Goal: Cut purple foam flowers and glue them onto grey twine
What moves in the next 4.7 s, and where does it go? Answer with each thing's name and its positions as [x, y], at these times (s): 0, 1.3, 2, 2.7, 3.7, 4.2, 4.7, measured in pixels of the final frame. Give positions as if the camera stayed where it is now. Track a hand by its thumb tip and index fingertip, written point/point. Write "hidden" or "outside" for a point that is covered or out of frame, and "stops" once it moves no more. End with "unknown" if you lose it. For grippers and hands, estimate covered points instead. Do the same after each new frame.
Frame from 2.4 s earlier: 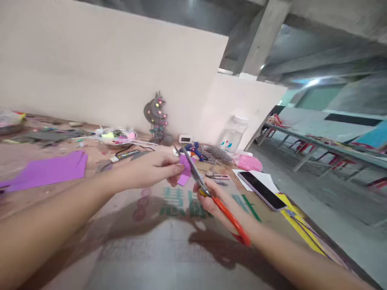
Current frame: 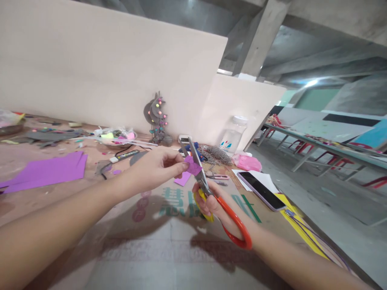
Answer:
small purple foam flower piece: [192, 166] [193, 166] [190, 165] [186, 162] [185, 158] [189, 163] [188, 161]
left hand: [189, 165]/[181, 175] [190, 167]/[183, 178] [185, 163]/[180, 172] [183, 158]/[178, 166] [185, 160]/[181, 167] [187, 165]/[184, 172] unknown

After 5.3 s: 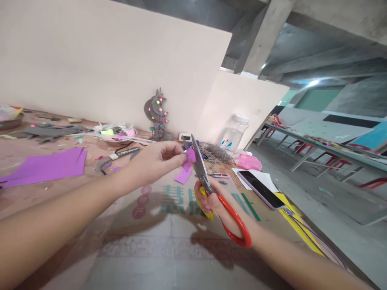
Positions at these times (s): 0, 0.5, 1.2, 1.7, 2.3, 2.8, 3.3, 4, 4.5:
small purple foam flower piece: [190, 156] [190, 155] [191, 157] [191, 159] [190, 157] [185, 163] [189, 158] stops
left hand: [187, 157]/[184, 164] [189, 160]/[186, 167] [191, 163]/[187, 170] [190, 161]/[185, 169] [173, 181]/[174, 174] [160, 161]/[164, 159] [192, 165]/[184, 176] [191, 158]/[182, 172] [188, 156]/[179, 169]

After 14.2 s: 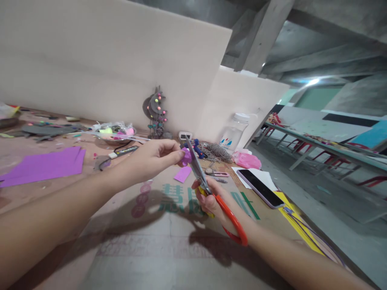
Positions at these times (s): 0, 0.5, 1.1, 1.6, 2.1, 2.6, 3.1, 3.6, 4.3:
left hand: [187, 153]/[183, 163] [184, 153]/[181, 163] [184, 154]/[181, 162] [184, 153]/[180, 163] [183, 155]/[179, 163] [185, 151]/[180, 162] [184, 153]/[181, 163] [192, 163]/[188, 176] [192, 163]/[190, 174]

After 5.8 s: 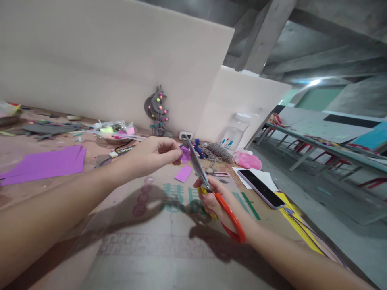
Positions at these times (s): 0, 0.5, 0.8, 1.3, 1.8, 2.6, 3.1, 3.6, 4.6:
scissors with red and yellow handles: [208, 188] [211, 181] [215, 178] [205, 175] [202, 175] [223, 165] [222, 176] [214, 183] [210, 193]
small purple foam flower piece: [185, 154] [186, 158] [190, 171] [171, 171] [177, 181] [189, 172] [197, 187] [191, 149] [193, 156]
left hand: [183, 152]/[182, 160] [187, 160]/[178, 165] [190, 172]/[184, 173] [173, 174]/[168, 174] [180, 185]/[172, 188] [187, 178]/[183, 175] [198, 187]/[196, 190] [192, 155]/[184, 164] [191, 163]/[185, 169]
right hand: [205, 193]/[198, 189] [204, 184]/[199, 180] [203, 185]/[202, 175] [207, 181]/[205, 168] [205, 180]/[203, 171] [209, 173]/[210, 162] [203, 184]/[205, 170] [215, 192]/[203, 183] [207, 200]/[199, 193]

